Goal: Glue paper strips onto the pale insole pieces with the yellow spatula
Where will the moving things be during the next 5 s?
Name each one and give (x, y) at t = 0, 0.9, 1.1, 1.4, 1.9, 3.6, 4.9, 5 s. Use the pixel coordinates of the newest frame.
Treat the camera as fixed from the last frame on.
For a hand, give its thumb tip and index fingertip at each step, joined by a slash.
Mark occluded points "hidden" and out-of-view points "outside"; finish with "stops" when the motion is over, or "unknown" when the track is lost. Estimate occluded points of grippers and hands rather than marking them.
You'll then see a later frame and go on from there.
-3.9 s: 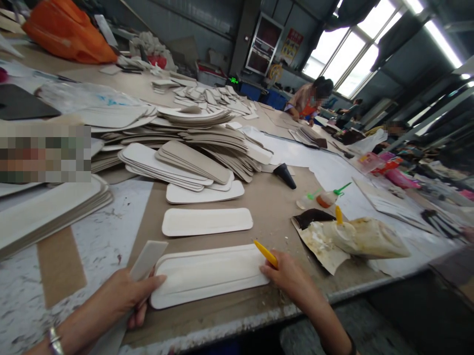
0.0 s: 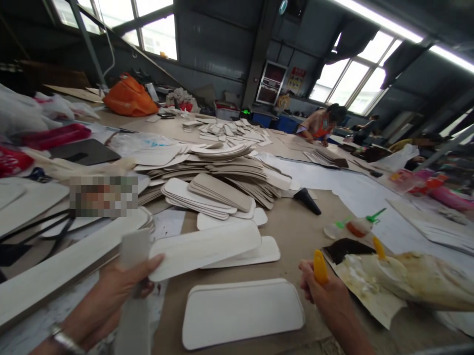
yellow glue spatula: (321, 270) (339, 269) (298, 291) (249, 318) (275, 315) (249, 310) (226, 293) (225, 293)
bundle of paper strips: (135, 291) (164, 321) (158, 346) outside outside (176, 341) outside outside
pale insole piece: (206, 248) (231, 257) stops
translucent paper strip: hidden hidden hidden hidden hidden (218, 313) (245, 322) (245, 321)
left hand: (165, 258)/(149, 272) (196, 301)/(178, 337) (197, 319)/(185, 347) (191, 329)/(182, 353) (191, 328)/(182, 353) (200, 343)/outside (196, 313)/(189, 325) (198, 311)/(190, 325)
right hand: (301, 263)/(300, 275) (323, 251)/(301, 265) (289, 279)/(270, 295) (227, 313)/(233, 314) (253, 308)/(258, 311) (222, 300)/(224, 324) (222, 310)/(234, 317) (222, 309)/(234, 316)

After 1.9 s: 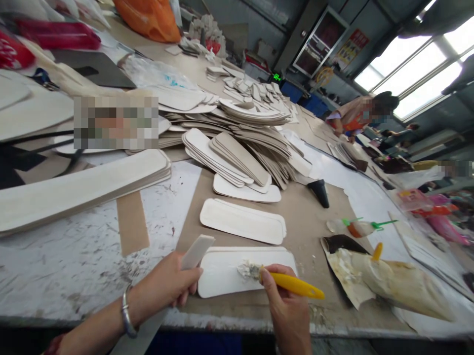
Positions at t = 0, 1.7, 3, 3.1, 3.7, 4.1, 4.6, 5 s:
yellow glue spatula: (283, 281) (268, 273) (237, 252) (236, 252) (298, 274) (293, 270) (311, 275) (302, 283)
bundle of paper strips: (172, 286) (202, 282) (163, 292) (163, 291) (179, 274) (187, 265) (190, 262) (175, 296)
translucent paper strip: hidden (232, 260) (248, 276) (247, 276) (242, 266) (237, 266) (238, 268) (246, 266)
left hand: (205, 271)/(194, 286) (230, 292)/(217, 316) (211, 261)/(203, 268) (213, 260)/(204, 268) (215, 259)/(199, 268) (216, 260)/(198, 270) (215, 261)/(198, 270) (214, 260)/(201, 273)
right hand: (264, 271)/(264, 273) (246, 260)/(239, 277) (231, 264)/(243, 272) (231, 263)/(243, 271) (288, 276)/(287, 282) (289, 274)/(290, 277) (303, 275)/(303, 278) (299, 283)/(290, 279)

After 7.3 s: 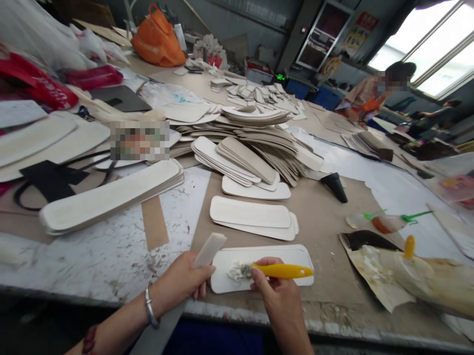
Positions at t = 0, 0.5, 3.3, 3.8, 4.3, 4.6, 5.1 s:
yellow glue spatula: (274, 271) (302, 280) hidden hidden (294, 277) (252, 258) (244, 251)
bundle of paper strips: (184, 291) (190, 278) hidden hidden hidden (180, 296) (186, 290)
translucent paper strip: hidden hidden hidden hidden (282, 290) (268, 287) (266, 283)
right hand: (253, 266)/(257, 266) (281, 268)/(281, 269) unknown

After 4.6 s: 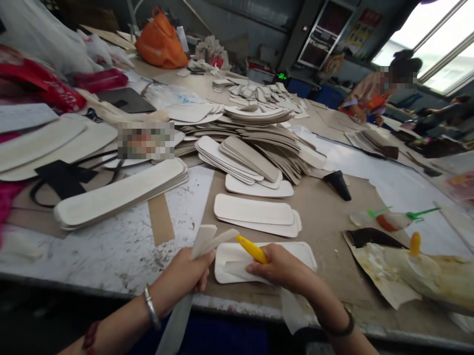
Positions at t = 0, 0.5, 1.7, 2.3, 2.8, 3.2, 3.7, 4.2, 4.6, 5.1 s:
yellow glue spatula: (257, 253) (248, 247) (258, 252) (257, 249) (322, 271) (311, 268) (321, 270) (337, 287) (337, 287) (332, 289)
bundle of paper strips: (188, 288) (194, 282) (188, 284) (189, 278) (197, 270) (201, 267) (202, 266) (197, 271) (194, 271) (181, 272)
pale insole piece: (264, 263) (264, 263) (264, 263) (264, 263) (257, 268) (257, 270) (257, 274) (264, 274) (260, 273) (261, 279)
translucent paper strip: (273, 281) (271, 278) (271, 283) (268, 278) (258, 269) (257, 271) (258, 273) (263, 274) (259, 273) (261, 278)
left hand: (222, 249)/(207, 278) (229, 256)/(214, 276) (217, 257)/(207, 275) (227, 255)/(211, 270) (228, 255)/(207, 274) (225, 262)/(207, 283) (226, 259)/(207, 284) (227, 255)/(201, 282) (223, 254)/(195, 282) (214, 255)/(200, 264)
right hand: (251, 268)/(261, 273) (244, 265)/(251, 265) (254, 270)/(264, 274) (252, 268)/(263, 271) (310, 279)/(319, 289) (307, 279)/(308, 283) (317, 280)/(318, 279) (315, 282)/(320, 297) (317, 278)/(316, 294) (314, 284)/(315, 305)

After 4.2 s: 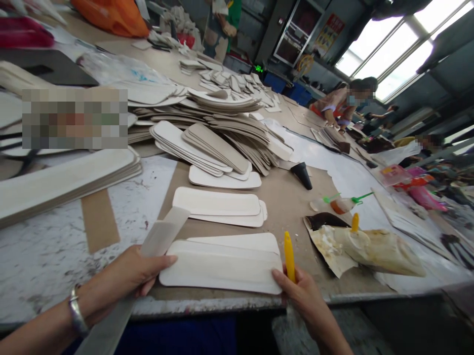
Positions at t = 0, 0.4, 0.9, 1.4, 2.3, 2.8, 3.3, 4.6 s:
yellow glue spatula: (290, 268) (290, 269) (284, 271) (282, 259) (279, 260) (280, 256) (284, 239) (236, 251)
bundle of paper strips: (137, 278) (132, 278) (115, 282) (122, 261) (110, 273) (108, 263) (131, 225) (143, 279)
pale insole piece: (221, 267) (216, 268) (218, 273) (210, 256) (214, 261) (210, 258) (208, 236) (211, 195)
translucent paper strip: (221, 267) (217, 267) (218, 272) (211, 256) (214, 261) (210, 257) (208, 235) (211, 194)
left hand: (179, 254)/(144, 289) (173, 253)/(135, 291) (161, 256)/(145, 268) (165, 234)/(133, 269) (162, 246)/(141, 262) (156, 243)/(129, 264) (166, 218)/(130, 247) (185, 262)/(169, 276)
right hand: (271, 267)/(276, 279) (273, 263)/(273, 277) (268, 270)/(270, 288) (268, 254)/(266, 264) (259, 258)/(263, 269) (265, 253)/(265, 265) (274, 228)/(270, 244) (226, 250)/(228, 248)

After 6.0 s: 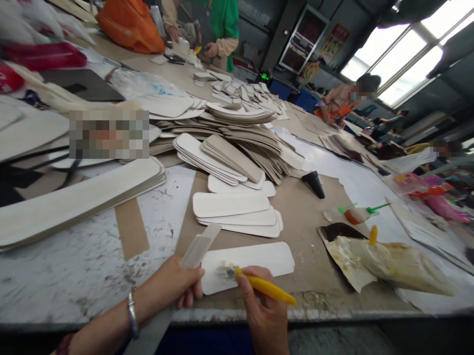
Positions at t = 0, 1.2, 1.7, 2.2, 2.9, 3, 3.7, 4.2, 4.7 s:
yellow glue spatula: (258, 283) (264, 289) (297, 284) (330, 278) (236, 253) (235, 253) (260, 251) (290, 256) (329, 261)
bundle of paper strips: (178, 282) hidden hidden (166, 274) (176, 294) (177, 293) (179, 290) (183, 281) (191, 268)
translucent paper strip: hidden hidden hidden (299, 324) (251, 284) (250, 282) (263, 276) (276, 271) (323, 285)
right hand: (247, 278)/(244, 275) (252, 290)/(246, 282) unknown

